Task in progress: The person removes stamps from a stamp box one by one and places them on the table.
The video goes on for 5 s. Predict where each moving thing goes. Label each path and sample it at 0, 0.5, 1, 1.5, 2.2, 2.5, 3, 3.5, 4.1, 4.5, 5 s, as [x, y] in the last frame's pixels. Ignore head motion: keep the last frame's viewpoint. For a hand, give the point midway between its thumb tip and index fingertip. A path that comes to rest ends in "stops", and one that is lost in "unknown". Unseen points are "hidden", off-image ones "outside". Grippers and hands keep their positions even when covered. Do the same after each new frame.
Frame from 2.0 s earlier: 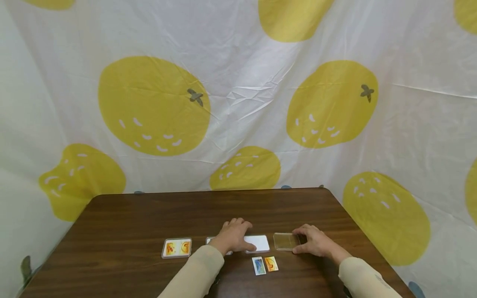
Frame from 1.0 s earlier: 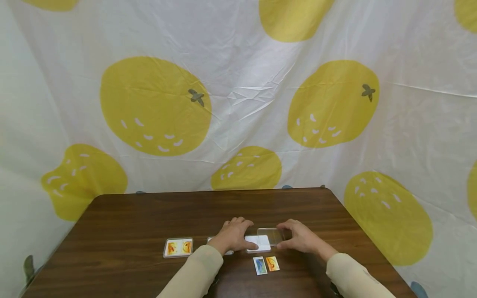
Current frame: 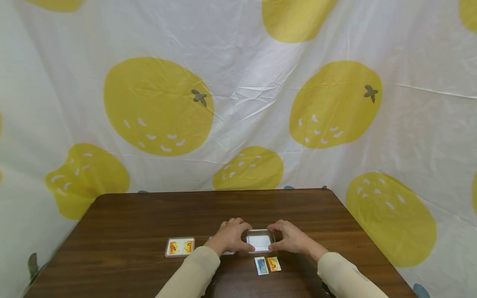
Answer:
left hand: [255, 234] [253, 237] [254, 238] [253, 238] [253, 238] [253, 238] [253, 239] [252, 237] [243, 228] [233, 224] [221, 226]
right hand: [268, 233] [267, 236] [266, 238] [266, 237] [266, 238] [266, 238] [266, 238] [267, 239] [264, 230] [257, 226] [247, 228]

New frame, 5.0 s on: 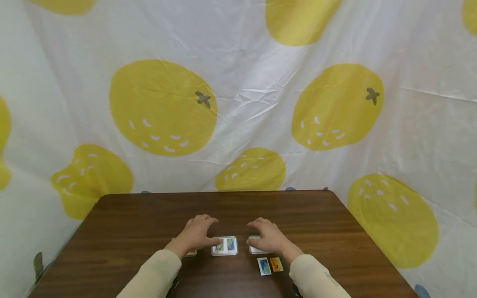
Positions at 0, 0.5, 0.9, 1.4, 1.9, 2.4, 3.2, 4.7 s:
left hand: [224, 227] [219, 232] [218, 235] [219, 239] stops
right hand: [250, 228] [240, 230] [235, 235] [232, 237] stops

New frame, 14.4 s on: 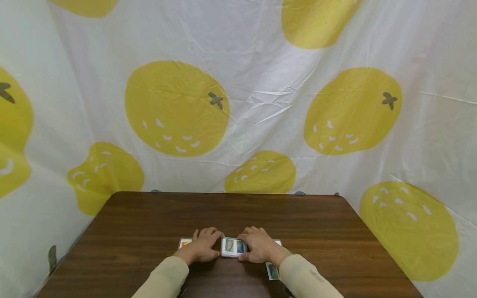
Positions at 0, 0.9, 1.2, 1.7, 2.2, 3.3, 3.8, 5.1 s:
clear plastic box lid: [234, 247] [235, 247] [235, 244] [243, 236] [249, 231] [250, 227] stops
right hand: [239, 243] [240, 243] [243, 240] [250, 233] [255, 227] [256, 223] [255, 221] [247, 233]

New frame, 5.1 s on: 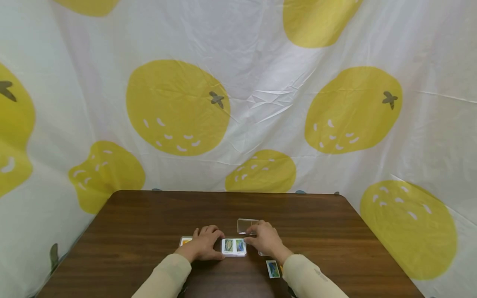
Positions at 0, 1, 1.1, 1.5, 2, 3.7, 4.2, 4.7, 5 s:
blue and green stamp: [240, 245] [241, 245] [241, 245] [241, 244] [241, 244] [242, 259] [243, 265] stops
right hand: [248, 232] [246, 236] [245, 236] [246, 236] [246, 235] [248, 247] [249, 253] stops

